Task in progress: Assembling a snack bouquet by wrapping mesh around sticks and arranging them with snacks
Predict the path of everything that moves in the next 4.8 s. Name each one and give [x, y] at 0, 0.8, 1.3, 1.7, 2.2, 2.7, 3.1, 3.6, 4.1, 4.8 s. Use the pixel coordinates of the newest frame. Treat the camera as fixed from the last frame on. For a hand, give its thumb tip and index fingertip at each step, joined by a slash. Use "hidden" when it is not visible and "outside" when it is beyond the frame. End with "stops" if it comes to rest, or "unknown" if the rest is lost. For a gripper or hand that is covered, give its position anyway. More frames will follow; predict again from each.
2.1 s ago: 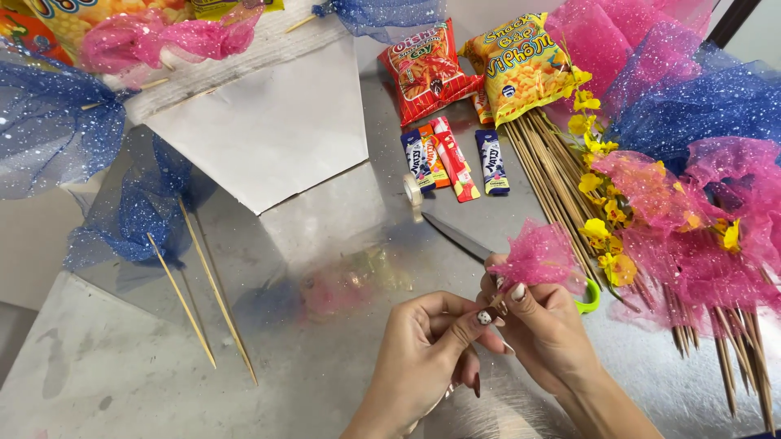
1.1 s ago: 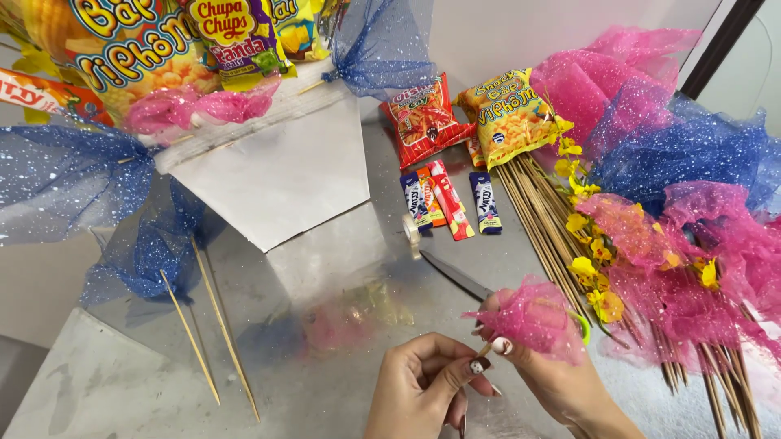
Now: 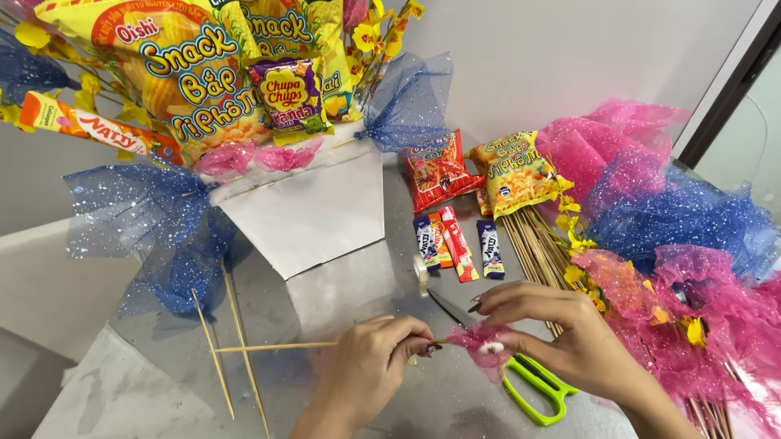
pink mesh puff on a wooden skewer: [481, 345] [466, 318] [456, 311] [456, 320] [444, 317] [442, 303] [437, 272] [413, 259] [400, 244] [351, 210]
left hand: [421, 338]/[428, 344] [455, 314]/[455, 320] [437, 299]/[440, 323] [434, 296]/[448, 311] [406, 288]/[414, 328] [395, 289]/[395, 338] [369, 282]/[414, 247] [399, 315]/[411, 294] [387, 290]/[394, 274] [311, 269]/[313, 245]
right hand: [493, 342]/[487, 333] [487, 286]/[470, 260] [475, 312]/[478, 327] [461, 294]/[454, 300] [483, 301]/[472, 314] [482, 278]/[456, 276] [399, 353]/[415, 366] [394, 352]/[386, 361] [387, 340]/[389, 361] [354, 238]/[346, 244]

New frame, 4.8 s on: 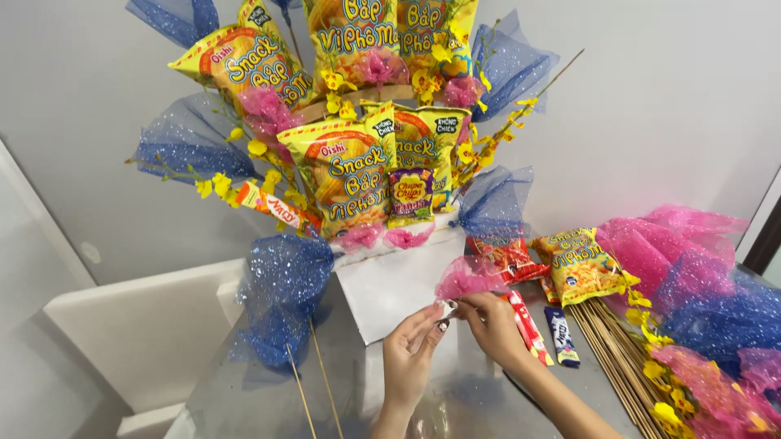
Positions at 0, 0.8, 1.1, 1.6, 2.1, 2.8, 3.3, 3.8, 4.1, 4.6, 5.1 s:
pink mesh puff on a wooden skewer: [467, 280] [559, 210] [552, 215] [553, 223] [535, 231] [527, 208] [521, 225] [523, 223] [534, 228] [529, 243] [522, 244]
left hand: [442, 328]/[437, 307] [413, 286]/[413, 272] [416, 279]/[416, 255] [400, 264]/[401, 248] [398, 261]/[395, 248] [393, 268]/[393, 245] [392, 267]/[393, 246] [392, 264]/[394, 242] [391, 265]/[393, 236] [390, 267]/[393, 236] [396, 271]/[393, 243]
right hand: [463, 305]/[455, 311] [474, 221]/[465, 220] [471, 224]/[461, 225] [469, 227]/[460, 230] [461, 231]/[451, 234] [454, 224]/[448, 230] [452, 228]/[444, 234] [452, 228]/[443, 233] [453, 229]/[442, 236] [453, 229]/[449, 227] [454, 236]/[454, 238]

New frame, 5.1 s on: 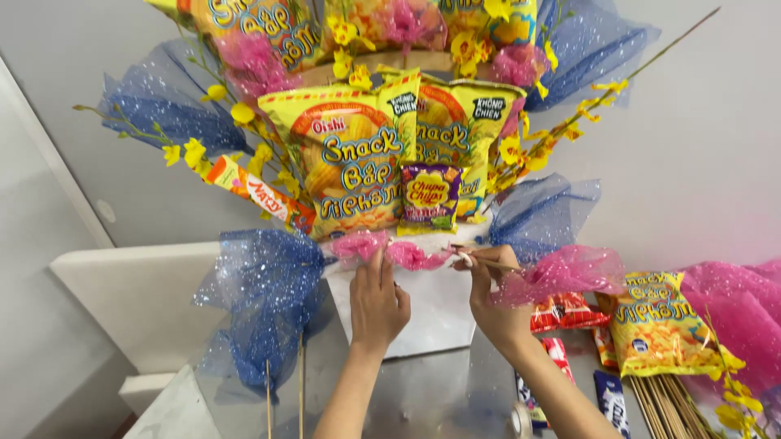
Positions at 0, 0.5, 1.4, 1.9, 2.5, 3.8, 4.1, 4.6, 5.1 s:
pink mesh puff on a wooden skewer: [561, 274] [549, 269] [552, 276] [554, 277] [559, 276] [557, 258] [722, 120] [671, 194] [640, 210]
left hand: [393, 287]/[391, 253] [362, 309]/[359, 295] [391, 298]/[394, 268] [394, 295]/[393, 265] [392, 277]/[394, 256] [395, 274]/[389, 246] [396, 285]/[390, 253] stops
right hand: [469, 255]/[469, 257] [466, 254]/[464, 259] [469, 258]/[463, 263] [471, 255]/[466, 259] [469, 253]/[463, 263] [473, 254]/[471, 258] [560, 179]/[552, 189] [528, 227]/[522, 237] [513, 237]/[505, 245]

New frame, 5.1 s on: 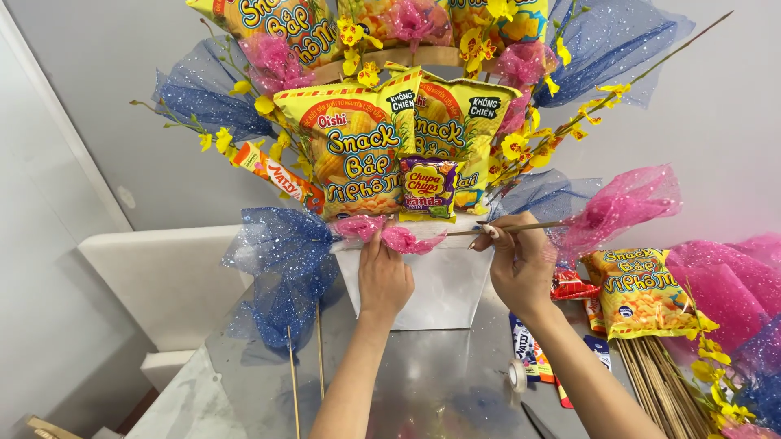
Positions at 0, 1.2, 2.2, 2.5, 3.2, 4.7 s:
pink mesh puff on a wooden skewer: [620, 207] [542, 197] [491, 231] [486, 233] [464, 236] [467, 234]
left hand: [397, 264]/[395, 231] [395, 262]/[393, 230] [395, 261]/[393, 230] [396, 263]/[393, 231] [402, 266]/[409, 245] [396, 263]/[406, 244]
right hand: [496, 225]/[488, 232] [464, 221]/[461, 232] [463, 238]/[459, 237] [468, 240]/[460, 235] [452, 246]/[451, 245] [463, 247]/[459, 252]

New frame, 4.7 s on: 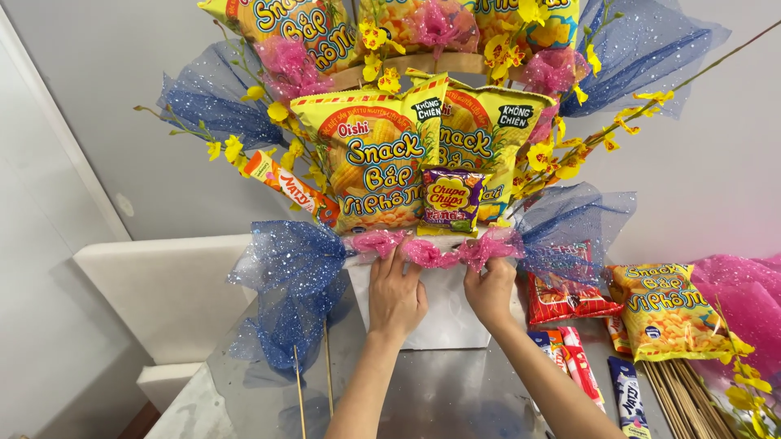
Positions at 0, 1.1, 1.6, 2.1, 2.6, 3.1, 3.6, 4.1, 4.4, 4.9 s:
pink mesh puff on a wooden skewer: [491, 249] [505, 264] [505, 264] [505, 264] [505, 264] [505, 264] [505, 264] [501, 255] [501, 257] [496, 248]
left hand: [412, 279]/[423, 259] [435, 339]/[433, 309] [491, 397]/[458, 363] outside/[490, 391] outside/[544, 436] [439, 361]/[425, 329] [416, 290]/[411, 265] [422, 275]/[423, 252] [428, 281]/[429, 258] [443, 309]/[430, 306]
right hand: [481, 261]/[477, 267] [495, 310]/[455, 319] [489, 377]/[448, 347] outside/[448, 422] outside [520, 383]/[501, 365] [482, 273]/[487, 259] [482, 266]/[489, 250] [492, 266]/[502, 273] [506, 260]/[488, 243]

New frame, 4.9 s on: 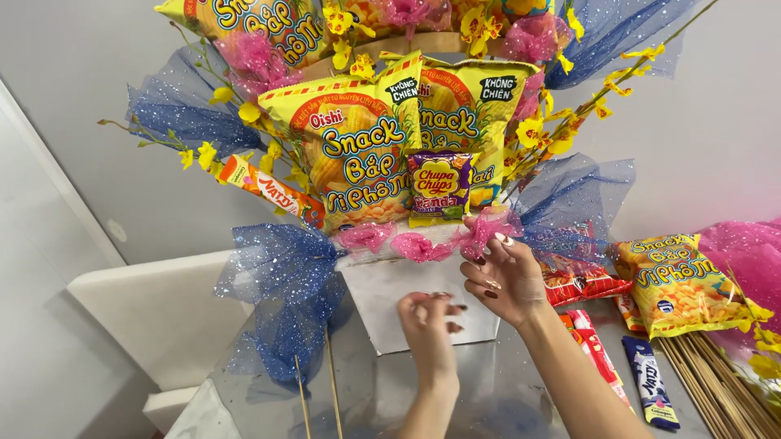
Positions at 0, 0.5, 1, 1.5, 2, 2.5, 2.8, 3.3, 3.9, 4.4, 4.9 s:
pink mesh puff on a wooden skewer: [487, 230] [485, 235] [486, 234] [482, 238] [485, 238] [487, 237] [487, 236] [483, 238] [473, 244] [478, 239] [482, 236]
left hand: [442, 301]/[428, 299] [485, 258]/[462, 247] [481, 249]/[468, 242] [475, 252]/[468, 245] [473, 254]/[470, 248] [475, 248]/[472, 237] [473, 250]/[474, 241] [473, 253]/[477, 250] [470, 254]/[474, 255] [471, 250]/[478, 251] [419, 275]/[428, 266]
right hand: [502, 245]/[481, 229] [499, 246]/[498, 243] [500, 241]/[497, 238] [491, 242]/[485, 240] [511, 232]/[492, 232] [496, 244]/[487, 229] [498, 244]/[489, 225] [503, 243]/[496, 230] [500, 256]/[498, 244] [506, 235]/[500, 225] [508, 275]/[496, 267]

